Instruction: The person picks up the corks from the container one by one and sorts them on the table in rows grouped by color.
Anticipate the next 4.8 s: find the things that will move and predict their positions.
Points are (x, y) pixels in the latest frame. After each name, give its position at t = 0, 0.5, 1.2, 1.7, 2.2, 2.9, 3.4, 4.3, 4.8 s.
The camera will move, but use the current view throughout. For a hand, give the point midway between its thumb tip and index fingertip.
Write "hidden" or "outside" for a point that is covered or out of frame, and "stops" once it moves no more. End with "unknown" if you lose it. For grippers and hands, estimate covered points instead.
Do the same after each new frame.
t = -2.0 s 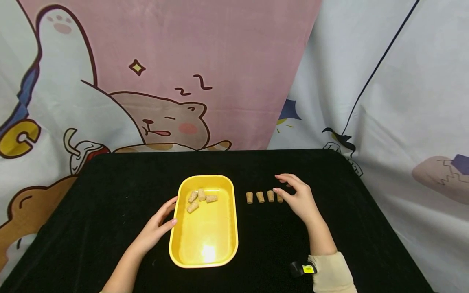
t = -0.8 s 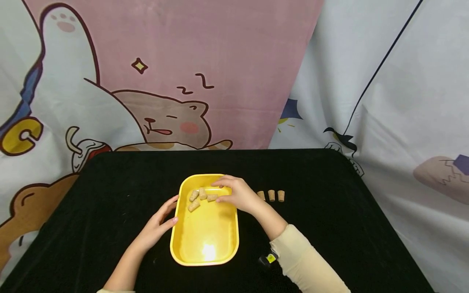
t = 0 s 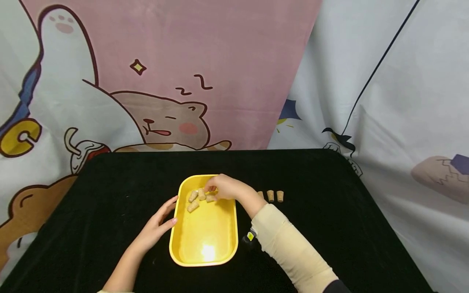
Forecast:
light tan cork: (210, 199) (211, 198) (209, 196) (209, 191) (224, 187) (251, 200) (252, 212) stops
right hand: (214, 197) (215, 198) (211, 197) (212, 191) (229, 188) (257, 200) (258, 212) (256, 209) (224, 201)

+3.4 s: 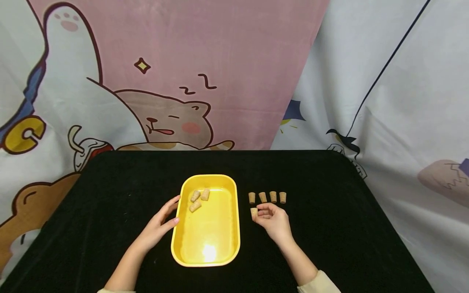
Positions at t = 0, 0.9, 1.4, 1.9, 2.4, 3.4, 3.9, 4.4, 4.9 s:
light tan cork: (195, 206) (195, 206) (195, 206) (195, 206) (195, 206) (196, 204) (194, 200) (194, 195) (218, 194)
right hand: (260, 213) (258, 210) (227, 201) (205, 202) (200, 205) (198, 205) (196, 201) (198, 196) (222, 196)

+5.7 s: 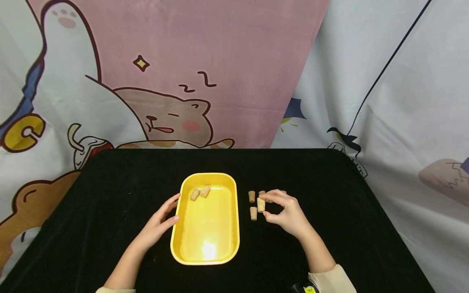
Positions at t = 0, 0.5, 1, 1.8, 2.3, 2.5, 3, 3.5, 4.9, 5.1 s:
right hand: (266, 206) (271, 212) (271, 213) (238, 196) (216, 191) (213, 192) (208, 194) stops

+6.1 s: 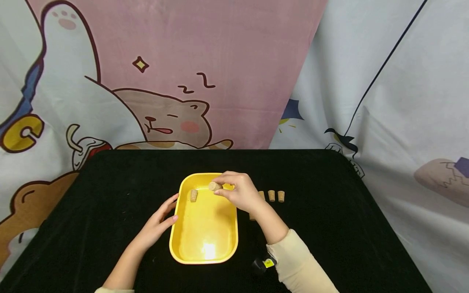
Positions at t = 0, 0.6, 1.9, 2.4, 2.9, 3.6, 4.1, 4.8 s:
light tan cork: (215, 186) (242, 186) (275, 209) stops
right hand: (218, 188) (245, 188) (279, 209) (281, 209) (281, 210) (275, 197) (238, 189) (204, 191)

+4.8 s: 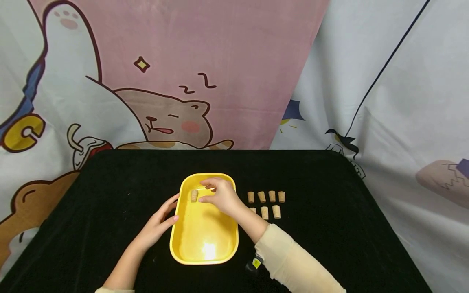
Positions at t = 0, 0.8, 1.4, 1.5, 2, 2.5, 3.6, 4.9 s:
light tan cork: (194, 195) (194, 195) (194, 194) (194, 194) (194, 194) (197, 191) (211, 188) (279, 204)
right hand: (205, 192) (199, 194) (197, 195) (197, 195) (197, 196) (200, 191) (216, 190) (286, 206)

